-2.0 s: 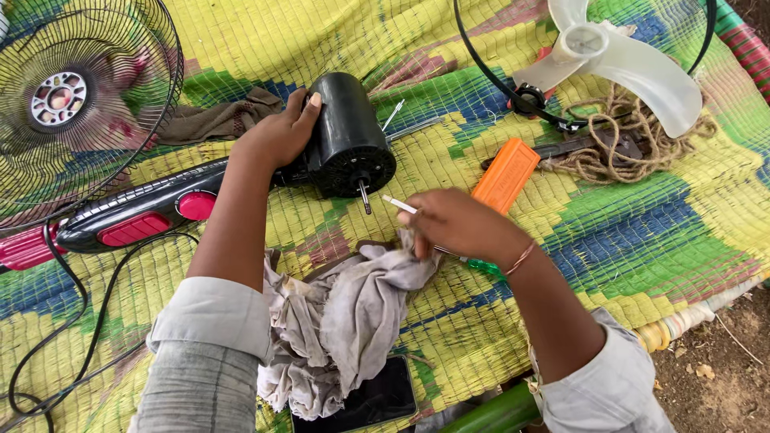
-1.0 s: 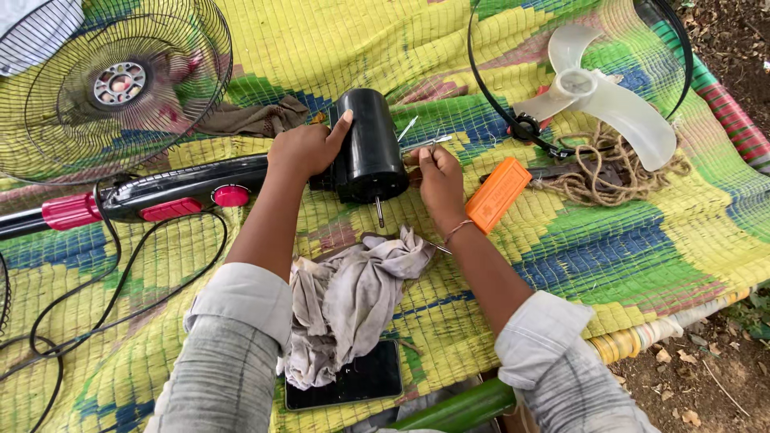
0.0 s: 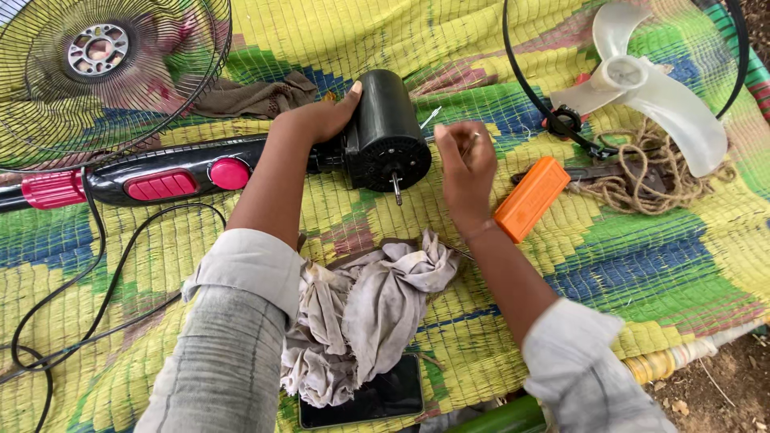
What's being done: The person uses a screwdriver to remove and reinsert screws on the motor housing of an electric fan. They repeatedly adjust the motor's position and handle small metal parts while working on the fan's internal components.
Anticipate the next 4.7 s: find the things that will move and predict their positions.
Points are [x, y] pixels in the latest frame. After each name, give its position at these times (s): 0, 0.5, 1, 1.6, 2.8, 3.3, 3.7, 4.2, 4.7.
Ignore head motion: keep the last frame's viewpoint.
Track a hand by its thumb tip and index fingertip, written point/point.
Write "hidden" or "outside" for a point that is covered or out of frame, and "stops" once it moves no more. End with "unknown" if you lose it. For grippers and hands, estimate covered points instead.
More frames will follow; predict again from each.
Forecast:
black fan motor with stand and pink controls: [385, 127] [382, 134] [381, 134] [383, 137] [377, 133] [377, 134] [426, 143] [447, 156] [367, 148]
long silver screw: hidden [427, 106] [416, 153] [402, 215] [388, 198] [387, 213] [383, 223] [384, 223] [388, 229]
left hand: [361, 89]/[333, 107] [354, 196]/[342, 190] [367, 201]/[341, 195] [367, 198]/[339, 197] [302, 117]/[270, 148] [311, 121]/[283, 148] [348, 108]/[309, 123] [401, 127]/[382, 114] [282, 150]/[266, 174]
right hand: [435, 134]/[444, 139] [411, 107]/[412, 107] [408, 104]/[415, 98] [387, 228]/[422, 232] [381, 217]/[382, 220] [375, 222]/[375, 236] [375, 233]/[374, 243] [373, 233]/[372, 250] [377, 242]/[380, 253]

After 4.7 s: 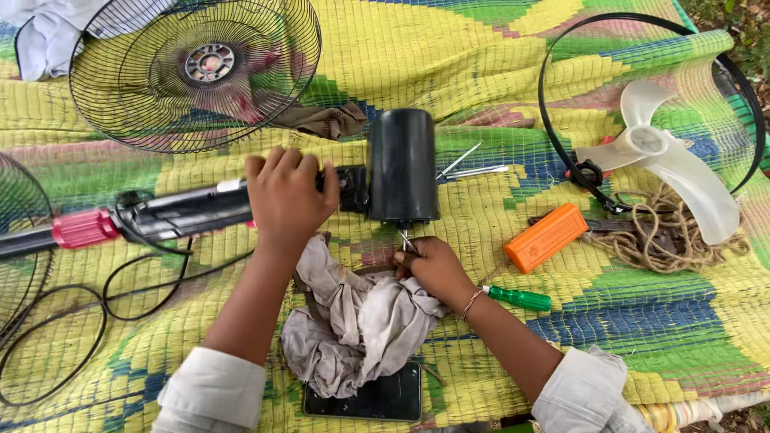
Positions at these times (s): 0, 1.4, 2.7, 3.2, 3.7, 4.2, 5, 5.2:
black fan motor with stand and pink controls: [402, 166] [420, 191] hidden [427, 180] [422, 189] [420, 184] [416, 177] [413, 179]
long silver screw: [409, 244] [515, 178] hidden hidden [478, 202] hidden hidden hidden
left hand: [329, 157]/[311, 176] [367, 184]/[336, 200] unknown
right hand: [397, 254]/[398, 266] [499, 191]/[488, 176] [486, 215]/[483, 207] [447, 205]/[455, 196] [446, 223]/[463, 177] [408, 223]/[466, 145] [398, 203]/[449, 142] [401, 213]/[450, 150]

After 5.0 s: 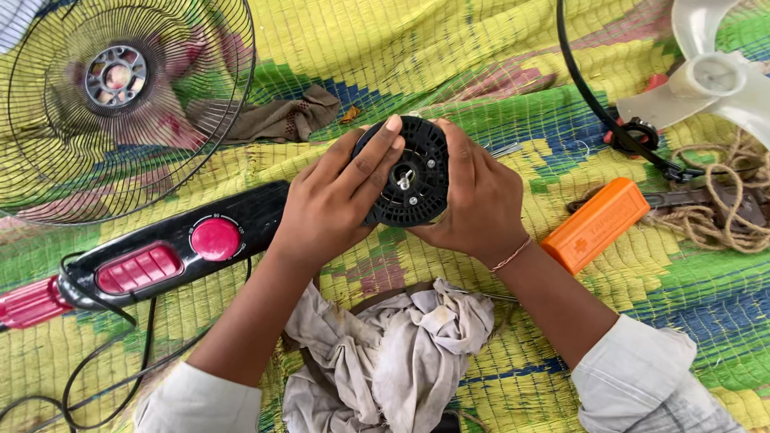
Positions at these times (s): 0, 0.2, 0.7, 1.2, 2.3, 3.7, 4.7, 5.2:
black fan motor with stand and pink controls: [407, 171] [404, 173] [416, 188] [417, 189] [407, 191] [412, 192] stops
long silver screw: hidden hidden [432, 251] [444, 235] [430, 257] [441, 260] [447, 272] [461, 275]
left hand: [370, 208]/[396, 141] [371, 214]/[398, 145] [381, 203]/[411, 176] [385, 205]/[414, 185] [382, 205]/[405, 170] [386, 211]/[412, 182] [383, 209]/[407, 176] [387, 211]/[413, 185]
right hand: [391, 206]/[442, 118] [398, 217]/[445, 126] [484, 264]/[462, 238] [478, 255]/[465, 233] [434, 278]/[441, 265] [452, 276]/[453, 257] [434, 271]/[433, 258] [451, 274]/[450, 269]

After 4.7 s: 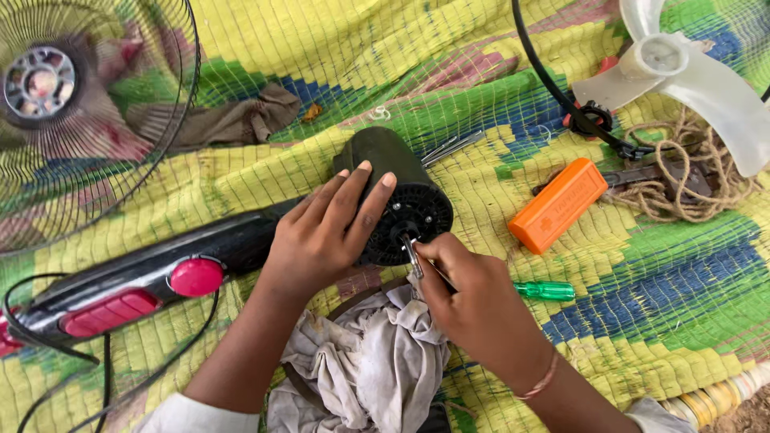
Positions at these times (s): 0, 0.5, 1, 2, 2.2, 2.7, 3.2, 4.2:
long silver screw: [436, 269] [451, 272] [429, 278] [425, 279] [417, 262] [459, 290] [447, 287] [463, 275]
left hand: [367, 208]/[392, 174] [371, 210]/[398, 183] [367, 213]/[395, 181] [369, 210]/[399, 184] [373, 217]/[400, 181] [370, 214]/[400, 188] stops
right hand: [423, 269]/[421, 256] [441, 272]/[439, 266] [416, 281]/[422, 269] [417, 293]/[422, 279] [405, 300]/[420, 273] [445, 296]/[445, 284] [434, 288]/[431, 276] [461, 287]/[452, 258]

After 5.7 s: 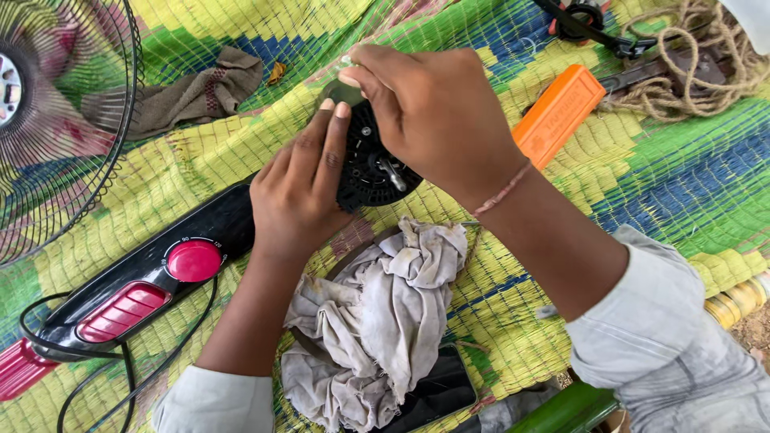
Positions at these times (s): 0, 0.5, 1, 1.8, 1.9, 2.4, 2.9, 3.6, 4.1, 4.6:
black fan motor with stand and pink controls: [367, 150] [370, 87] [369, 91] [367, 126] [377, 128] [369, 132] [370, 132] [371, 141] [373, 153] [368, 142]
long silver screw: hidden [361, 23] [382, 67] [425, 156] [431, 170] [415, 176] [448, 171] [435, 186] [414, 197] [393, 170]
left hand: [343, 179]/[342, 103] [359, 156]/[321, 26] [360, 150]/[327, 13] [347, 158]/[366, 129] [347, 158]/[366, 127] [341, 158]/[361, 124] [345, 151]/[365, 122] [349, 168]/[356, 117] [360, 194]/[357, 121] [405, 192]/[413, 178]
right hand: [361, 77]/[363, 63] outside unknown

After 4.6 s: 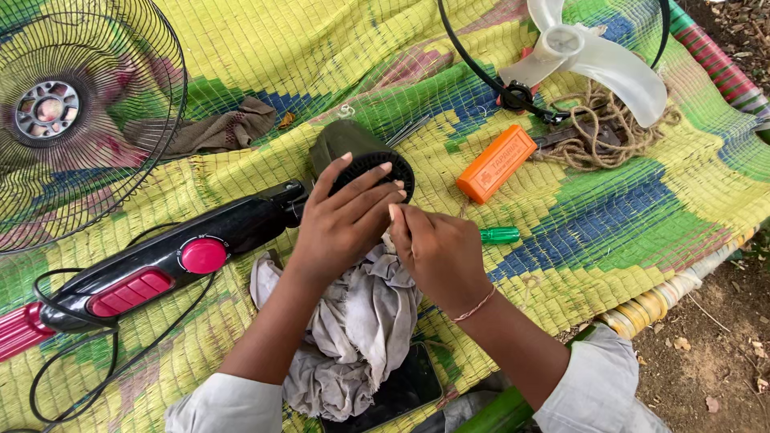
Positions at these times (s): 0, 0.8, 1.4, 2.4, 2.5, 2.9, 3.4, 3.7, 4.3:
black fan motor with stand and pink controls: [361, 162] [339, 142] [333, 147] [337, 151] [344, 145] [342, 153] [344, 149] [340, 152] [341, 154]
long silver screw: [382, 184] [353, 140] [355, 149] [357, 149] [361, 143] [356, 147] [355, 146] [351, 149] [365, 168]
green-handled screwdriver: [494, 236] [469, 247] [421, 170] [380, 157] [463, 139] [375, 142] [397, 116] [403, 111] [422, 253]
left hand: [391, 208]/[399, 194] [356, 156]/[349, 142] [352, 155]/[348, 147] [350, 162]/[353, 143] [350, 163]/[352, 144] [353, 159]/[352, 147] [354, 156]/[355, 145] [350, 160]/[350, 145] [367, 190]/[354, 146]
right hand: [390, 214]/[400, 214] [451, 237]/[469, 248] [479, 201]/[463, 171] [423, 195]/[396, 150] [443, 181]/[426, 150] [441, 190]/[419, 174] [430, 178]/[419, 125] [443, 174]/[428, 135] [409, 181]/[396, 160]

